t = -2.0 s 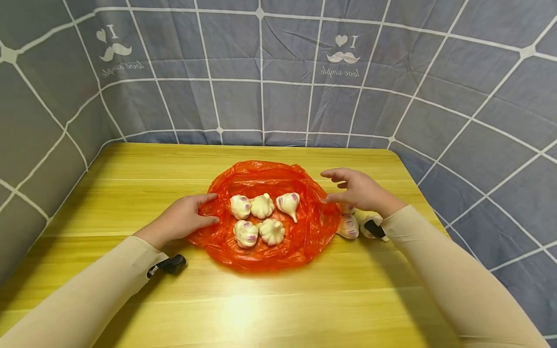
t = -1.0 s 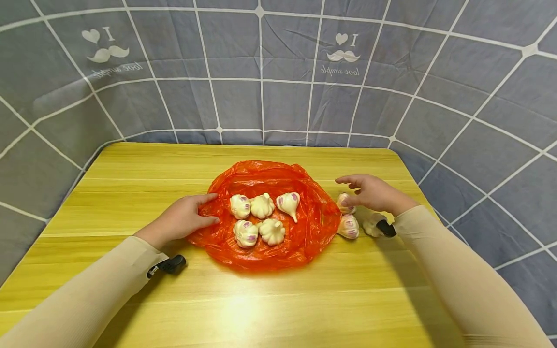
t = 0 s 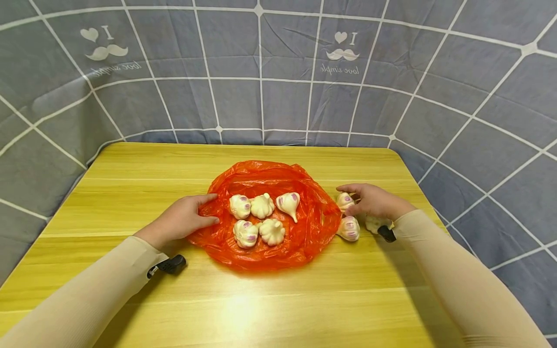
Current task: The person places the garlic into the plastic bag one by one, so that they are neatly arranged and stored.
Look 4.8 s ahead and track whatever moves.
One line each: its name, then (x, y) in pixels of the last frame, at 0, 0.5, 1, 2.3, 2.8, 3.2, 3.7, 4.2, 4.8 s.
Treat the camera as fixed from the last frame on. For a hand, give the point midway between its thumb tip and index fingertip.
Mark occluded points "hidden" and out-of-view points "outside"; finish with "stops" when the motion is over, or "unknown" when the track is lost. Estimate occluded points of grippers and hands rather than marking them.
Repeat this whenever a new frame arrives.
garlic bulb: (345, 202) (345, 202) (345, 202) (345, 202) (346, 202) (348, 200) (350, 191) (347, 180) (326, 186)
right hand: (337, 201) (337, 202) (336, 203) (337, 204) (338, 203) (341, 201) (345, 193) (341, 181) (320, 187)

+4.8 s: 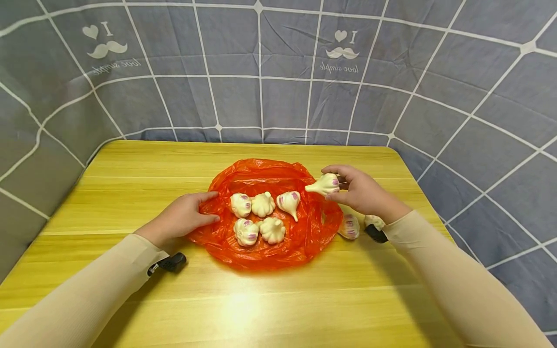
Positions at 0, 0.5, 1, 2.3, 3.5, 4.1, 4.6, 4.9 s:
garlic bulb: (326, 185) (309, 198) (300, 206) (294, 213) stops
right hand: (321, 186) (303, 199) (294, 206) (288, 215) (295, 209) (314, 195) (338, 188) (352, 191)

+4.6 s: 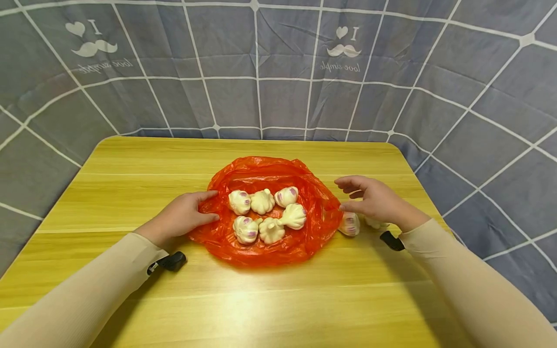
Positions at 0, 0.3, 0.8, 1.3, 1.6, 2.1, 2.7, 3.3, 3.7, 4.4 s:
garlic bulb: (377, 222) (377, 222) (377, 222) (377, 222) (377, 217) (375, 215) (372, 211) stops
right hand: (335, 195) (349, 199) (362, 204) (367, 211) (368, 215) (366, 215) (361, 216) stops

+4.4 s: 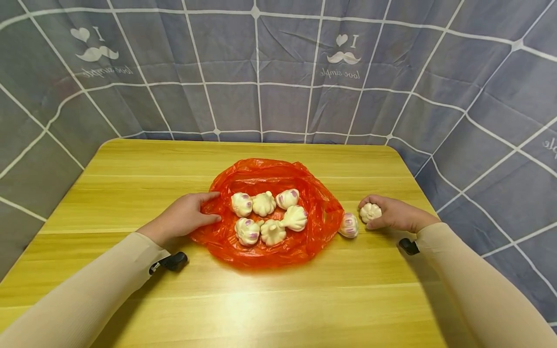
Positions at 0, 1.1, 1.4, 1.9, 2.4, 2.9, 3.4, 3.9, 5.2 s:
garlic bulb: (371, 214) (346, 182) (324, 188) (295, 196) (278, 200) (275, 203) (272, 208) (274, 212) (276, 212)
right hand: (360, 219) (333, 185) (311, 190) (281, 197) (266, 204) (264, 207) (263, 209) (267, 209) (335, 205)

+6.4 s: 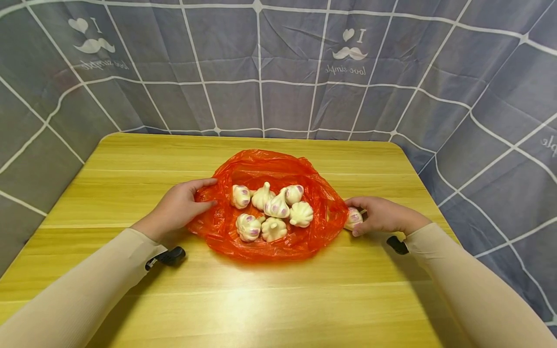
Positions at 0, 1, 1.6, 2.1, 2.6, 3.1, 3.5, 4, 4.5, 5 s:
garlic bulb: (352, 218) (354, 218) (355, 219) (357, 217) (358, 216) (362, 212) (363, 211) (366, 205) (363, 196) (340, 186)
right hand: (344, 222) (345, 223) (346, 224) (347, 223) (350, 221) (354, 216) (355, 214) (360, 209) (355, 199) (333, 189)

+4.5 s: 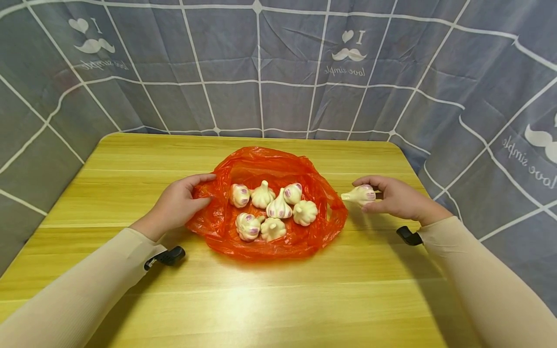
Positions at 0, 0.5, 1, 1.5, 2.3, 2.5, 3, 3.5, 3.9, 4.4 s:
garlic bulb: (362, 195) (340, 185) (314, 183) (279, 189) (260, 198) (258, 204) (258, 207) (256, 210) stops
right hand: (355, 199) (333, 189) (307, 186) (273, 192) (253, 202) (251, 207) (251, 210) (251, 212) stops

